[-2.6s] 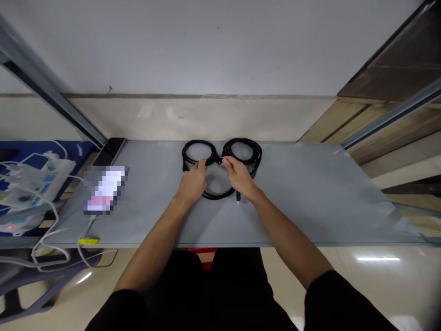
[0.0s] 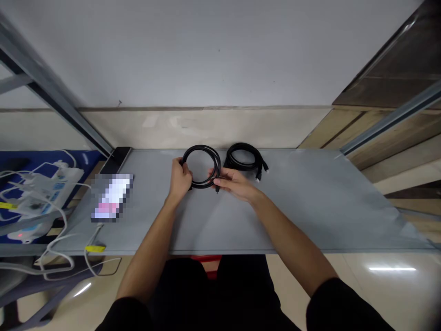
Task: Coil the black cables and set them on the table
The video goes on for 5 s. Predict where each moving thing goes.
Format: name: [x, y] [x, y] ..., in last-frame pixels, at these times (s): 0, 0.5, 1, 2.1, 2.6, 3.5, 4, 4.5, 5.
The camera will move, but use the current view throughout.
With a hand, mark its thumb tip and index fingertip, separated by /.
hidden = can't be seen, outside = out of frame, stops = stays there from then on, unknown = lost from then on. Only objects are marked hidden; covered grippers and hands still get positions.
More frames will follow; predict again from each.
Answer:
black cable: [201, 166] [216, 163] [217, 167] [208, 172] [204, 189] [203, 171] [206, 181] [208, 188] [215, 177]
left hand: [189, 163]/[185, 160] [206, 167]/[198, 160] [205, 161]/[203, 162] [155, 145]/[169, 162] [207, 178]/[214, 173] [193, 164]/[188, 156] [194, 169]/[197, 162] [207, 170]/[211, 167] [198, 155]/[200, 179]
right hand: [212, 181]/[208, 174] [218, 168]/[217, 170] [220, 165]/[220, 172] [280, 150]/[276, 150] [206, 194]/[205, 189] [224, 166]/[226, 166] [220, 171]/[219, 170] [215, 171]/[213, 170] [231, 156]/[229, 167]

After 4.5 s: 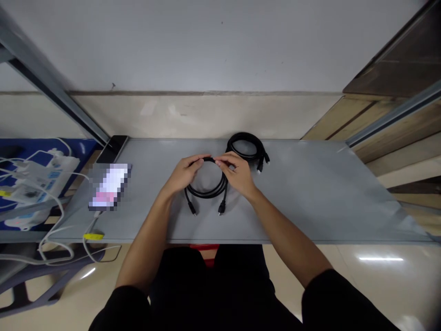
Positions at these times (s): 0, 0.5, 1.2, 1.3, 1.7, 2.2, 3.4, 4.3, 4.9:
black cable: [246, 147] [246, 147] [246, 147] [246, 147] [246, 147] [246, 146] [225, 148] [214, 147] [218, 148]
black cable: [207, 178] [214, 167] [208, 171] [210, 170] [212, 167] [206, 152] [202, 152] stops
left hand: [206, 160]/[210, 157] [197, 143]/[199, 169] [198, 150]/[194, 164] [196, 147]/[198, 157] [197, 157]/[204, 153] [194, 147]/[195, 140] [216, 153]/[212, 158] [166, 132]/[168, 128] [149, 129]/[166, 140]
right hand: [215, 160]/[213, 160] [231, 145]/[230, 157] [221, 148]/[219, 161] [223, 145]/[223, 162] [229, 144]/[224, 155] [258, 152]/[254, 148] [239, 148]/[235, 150] [266, 134]/[256, 142] [291, 132]/[273, 122]

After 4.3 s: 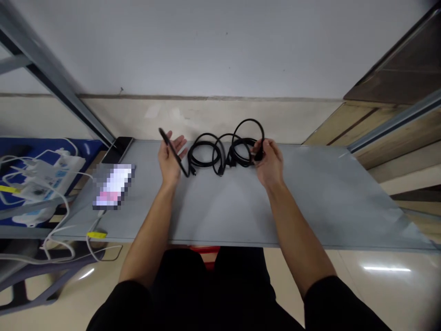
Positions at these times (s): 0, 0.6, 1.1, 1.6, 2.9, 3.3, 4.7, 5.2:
black cable: [217, 150] [220, 151] [215, 171] [215, 178] [216, 179] [212, 176] [215, 180] [211, 179]
left hand: [171, 135]/[173, 131] [155, 131]/[170, 142] [212, 153]/[221, 159] [219, 168]/[221, 163] [210, 159]/[216, 161] unknown
right hand: [267, 138]/[258, 146] [293, 137]/[275, 127] [213, 180]/[213, 174] unknown

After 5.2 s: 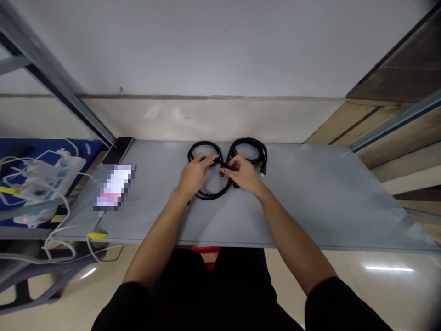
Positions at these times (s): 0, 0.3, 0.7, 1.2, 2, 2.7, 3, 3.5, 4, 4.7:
black cable: [212, 179] [210, 179] [212, 179] [217, 173] [209, 153] [205, 152] stops
black cable: [248, 153] [248, 153] [248, 153] [248, 153] [252, 150] [252, 153] [244, 151] [227, 149] [234, 154] [226, 153]
left hand: [209, 163]/[219, 157] [205, 161]/[214, 155] [208, 161]/[214, 159] [205, 161]/[214, 151] [200, 146]/[205, 139] [198, 144]/[202, 134] [228, 151]/[223, 150] [221, 157]/[214, 155] [226, 160]/[224, 151] [187, 138]/[196, 139]
right hand: [219, 169]/[228, 169] [220, 167]/[232, 177] [226, 168]/[231, 170] [236, 152]/[230, 151] [267, 150]/[267, 139] [276, 143]/[268, 135] [270, 145]/[262, 128] [236, 149]/[236, 151] [236, 149]/[239, 154] [260, 139]/[258, 152]

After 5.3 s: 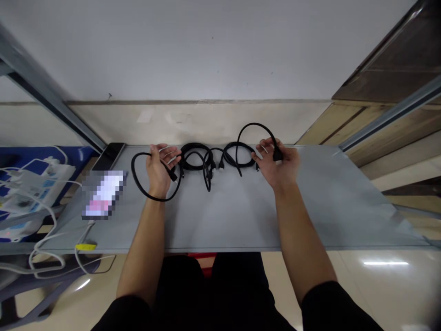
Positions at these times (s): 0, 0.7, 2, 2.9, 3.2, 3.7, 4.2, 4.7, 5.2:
black cable: [214, 163] [205, 178] [209, 171] [213, 162] [212, 167] [210, 174] [213, 177] [218, 180] [222, 181]
left hand: [149, 139]/[165, 147] [206, 172]/[211, 170] [216, 178]/[215, 151] unknown
right hand: [279, 141]/[264, 145] [207, 185]/[206, 179] [212, 180]/[211, 172] [232, 160]/[240, 164] [227, 165]/[228, 156] [224, 160]/[224, 164] [223, 158]/[226, 163] [225, 158]/[224, 166] [226, 159]/[221, 154]

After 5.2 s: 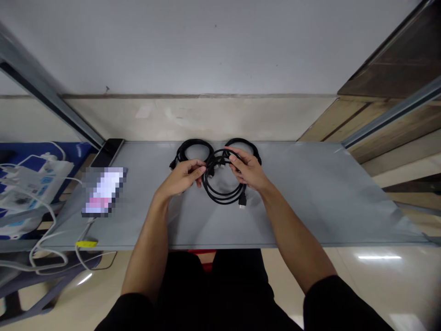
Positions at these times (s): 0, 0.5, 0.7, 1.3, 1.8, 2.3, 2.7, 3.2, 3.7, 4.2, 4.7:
black cable: [224, 177] [211, 182] [207, 178] [209, 188] [216, 175] [200, 155] [198, 152] stops
black cable: [242, 152] [242, 152] [242, 152] [242, 152] [242, 152] [242, 152] [243, 154] [253, 148] [245, 142] [222, 148] [226, 147]
left hand: [210, 168]/[208, 173] [211, 158]/[216, 161] [201, 151]/[207, 156] [206, 166]/[215, 162] [210, 159]/[212, 150] [188, 143]/[193, 138] [186, 145]/[189, 140] [189, 142]/[189, 140] [233, 156]/[224, 156] [211, 153]/[209, 148] [215, 152]/[212, 149]
right hand: [228, 155]/[223, 150] [221, 163]/[225, 165] [220, 162]/[224, 169] [214, 163]/[218, 166] [225, 152]/[224, 157] [251, 148]/[259, 151] [252, 156]/[257, 155] [267, 137]/[264, 144] [261, 136]/[254, 143] [230, 151]/[233, 147] [230, 150]/[233, 152]

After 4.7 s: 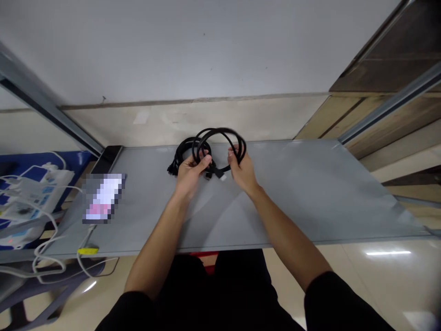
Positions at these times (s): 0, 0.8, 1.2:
left hand: [210, 155]/[208, 153] [155, 144]/[156, 143] [159, 143]/[165, 149]
right hand: [225, 152]/[229, 154] [280, 135]/[273, 142] [286, 136]/[275, 137]

